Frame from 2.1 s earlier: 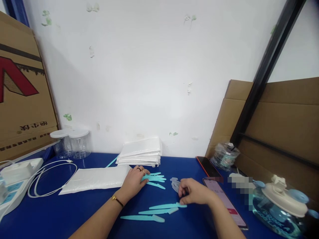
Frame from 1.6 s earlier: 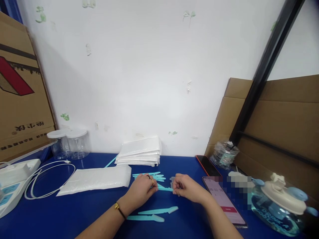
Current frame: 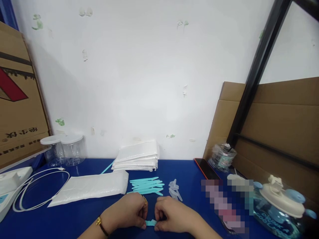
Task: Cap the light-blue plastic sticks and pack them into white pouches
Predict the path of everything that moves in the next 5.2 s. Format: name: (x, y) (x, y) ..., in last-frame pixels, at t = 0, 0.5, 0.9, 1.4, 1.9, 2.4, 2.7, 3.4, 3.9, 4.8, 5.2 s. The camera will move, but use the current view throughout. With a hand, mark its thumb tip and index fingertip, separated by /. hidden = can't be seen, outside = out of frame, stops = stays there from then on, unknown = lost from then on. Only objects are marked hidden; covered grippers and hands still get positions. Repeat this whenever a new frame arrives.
light-blue plastic stick: (148, 223) (154, 211) (145, 232) stops
light-blue plastic stick: hidden hidden hidden (152, 190) (152, 183) (152, 184) (153, 184) (150, 181) stops
light-blue plastic stick: hidden hidden hidden hidden hidden hidden hidden (151, 191) (150, 186) (153, 183) (154, 183)
bunch of light-blue plastic sticks: (147, 185) (147, 185) (149, 187) (153, 201) (148, 202) stops
translucent cap: (157, 224) (178, 200) (180, 209) stops
translucent cap: hidden hidden hidden hidden hidden hidden hidden (177, 183) (176, 178) (160, 183) (162, 182)
left hand: (144, 230)/(144, 224) (152, 214)/(151, 210) (157, 195)/(154, 177) (154, 194)/(154, 182) (148, 184)/(149, 184) (147, 184)/(149, 185) (148, 184)/(150, 185) (146, 189)/(146, 190) (145, 186)/(146, 186) (150, 182)/(151, 183) (150, 182)/(150, 181)
right hand: (157, 235)/(158, 224) (179, 202)/(182, 200) (169, 185)/(170, 173) (171, 180)/(169, 176) (166, 178)/(164, 176) (167, 182)/(164, 181) (164, 185)/(163, 184) (179, 184)/(176, 181) (179, 180)/(175, 177) (162, 184)/(161, 183) (169, 179)/(168, 179)

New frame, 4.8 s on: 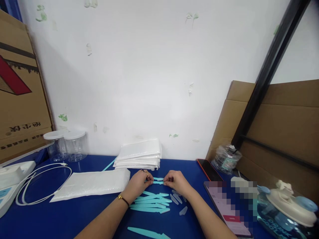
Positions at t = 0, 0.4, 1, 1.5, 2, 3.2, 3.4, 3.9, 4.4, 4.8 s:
light-blue plastic stick: hidden hidden (155, 195) (157, 194) (154, 183) (154, 179) (153, 179) (153, 180) (152, 178) (154, 178)
translucent cap: hidden hidden (173, 182) (173, 183) (170, 175) (165, 176) (165, 176) (162, 179) hidden hidden
left hand: (152, 181)/(152, 182) (152, 182)/(152, 180) (152, 191)/(149, 192) (154, 196)/(151, 194) (152, 183)/(150, 185) (151, 181)/(149, 182) (151, 181)/(149, 182) (152, 181)/(150, 182) (149, 178)/(148, 180) (153, 196)/(152, 189)
right hand: (165, 184)/(163, 183) (172, 179)/(170, 179) (176, 184)/(174, 183) (176, 183)/(176, 182) (170, 179)/(174, 176) (168, 177)/(169, 181) (168, 177)/(169, 181) (167, 179)/(166, 184) (172, 183)/(169, 182) (180, 193)/(179, 191)

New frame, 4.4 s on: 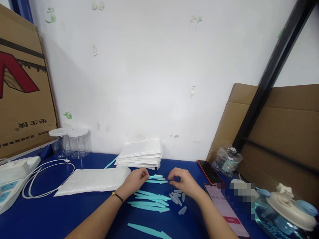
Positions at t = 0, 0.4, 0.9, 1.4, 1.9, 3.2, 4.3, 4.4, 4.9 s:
light-blue plastic stick: (151, 195) (155, 195) (156, 184) (157, 183) (156, 182) (156, 182) hidden hidden hidden
light-blue plastic stick: hidden hidden (153, 195) (153, 195) (154, 193) (153, 186) stops
light-blue plastic stick: hidden hidden hidden (153, 198) (153, 198) (154, 199) (156, 176) (156, 177) (151, 176)
translucent cap: hidden (177, 191) (173, 183) (166, 183) hidden hidden hidden hidden hidden
translucent cap: hidden hidden hidden hidden (174, 191) (162, 187) (162, 187) (162, 187) hidden
translucent cap: hidden (184, 197) (184, 197) (184, 197) (184, 197) (184, 196) (167, 174) (165, 175) hidden
left hand: (149, 176)/(148, 179) (153, 194)/(152, 187) (152, 185)/(150, 185) (154, 183)/(151, 184) (149, 192)/(149, 191) (150, 193)/(150, 189) (153, 179)/(151, 180) (154, 180)/(152, 180) (146, 182)/(147, 178)
right hand: (172, 182)/(169, 182) (180, 193)/(178, 190) (174, 186)/(176, 185) (168, 184)/(168, 183) (177, 195)/(177, 193) (185, 195)/(179, 189) (170, 172)/(170, 172) (168, 174)/(167, 174) (181, 208)/(178, 198)

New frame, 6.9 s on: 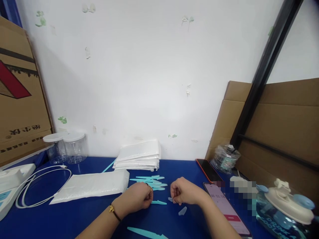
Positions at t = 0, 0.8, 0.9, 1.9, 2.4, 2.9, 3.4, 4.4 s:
light-blue plastic stick: (148, 233) (148, 233) (148, 233) (155, 197) (152, 194) hidden hidden hidden
light-blue plastic stick: (154, 202) (156, 200) (157, 197) (156, 193) hidden hidden hidden hidden
bunch of light-blue plastic sticks: (152, 182) (152, 182) (152, 182) (152, 182) (152, 186) (158, 185) (174, 192) hidden
translucent cap: (182, 211) (182, 211) (182, 211) (170, 198) (163, 193) hidden hidden hidden
translucent cap: (171, 200) (165, 200) (165, 198) hidden hidden hidden hidden hidden
left hand: (147, 201)/(150, 205) (151, 198)/(152, 201) (152, 197)/(153, 197) (151, 198)/(152, 199) (152, 202)/(152, 175) (149, 191)/(152, 183) (169, 189)/(171, 180) outside/(165, 238)
right hand: (177, 203)/(174, 203) (167, 204)/(165, 203) (169, 203)/(167, 200) (173, 203)/(173, 201) (165, 195)/(167, 192) (163, 204)/(162, 172) (173, 168)/(166, 160) outside

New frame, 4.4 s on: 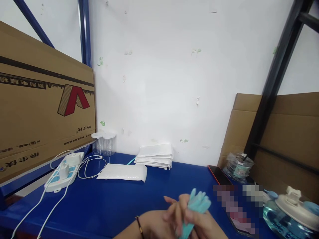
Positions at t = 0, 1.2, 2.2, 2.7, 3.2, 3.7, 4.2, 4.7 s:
white padded pouch: (123, 173) (166, 190) (168, 194) (169, 191) (170, 193) (182, 179) (192, 165) (196, 169)
bunch of light-blue plastic sticks: (193, 212) (209, 146) (181, 154) hidden hidden hidden hidden hidden
left hand: (176, 216)/(176, 209) (163, 173)/(181, 170) (164, 175)/(184, 177) (163, 174)/(188, 175) (169, 176)/(172, 176) (173, 180)/(179, 192) (170, 178)/(174, 184) (164, 171)/(166, 172)
right hand: (189, 207)/(188, 217) (203, 138)/(195, 151) (169, 170)/(169, 162) (172, 171)/(166, 151) (181, 158)/(178, 158) (204, 159)/(198, 157) (203, 160)/(202, 158) (168, 145)/(170, 147)

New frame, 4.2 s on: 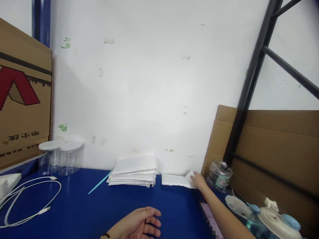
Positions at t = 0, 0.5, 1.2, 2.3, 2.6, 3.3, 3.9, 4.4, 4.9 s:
white padded pouch: (135, 164) (135, 164) (147, 203) (146, 195) (149, 189) (111, 203) (71, 217) (74, 214) (74, 214)
bunch of light-blue plastic sticks: hidden hidden hidden hidden hidden (153, 209) (157, 232) stops
light-blue plastic stick: hidden hidden hidden hidden hidden hidden (147, 217) (153, 209) (147, 202)
translucent cap: hidden hidden hidden hidden hidden hidden (161, 215) (163, 209) (167, 200)
left hand: (156, 208)/(160, 215) (147, 197)/(150, 197) (125, 181)/(129, 176) (139, 162)/(132, 155) (144, 162)/(136, 154) unknown
right hand: (190, 174)/(188, 171) (153, 158)/(155, 160) (164, 203)/(166, 194) (163, 238)/(160, 197) (153, 229)/(155, 194) (160, 221)/(155, 214) (165, 211)/(161, 203) (165, 206)/(163, 208) (169, 199)/(170, 203)

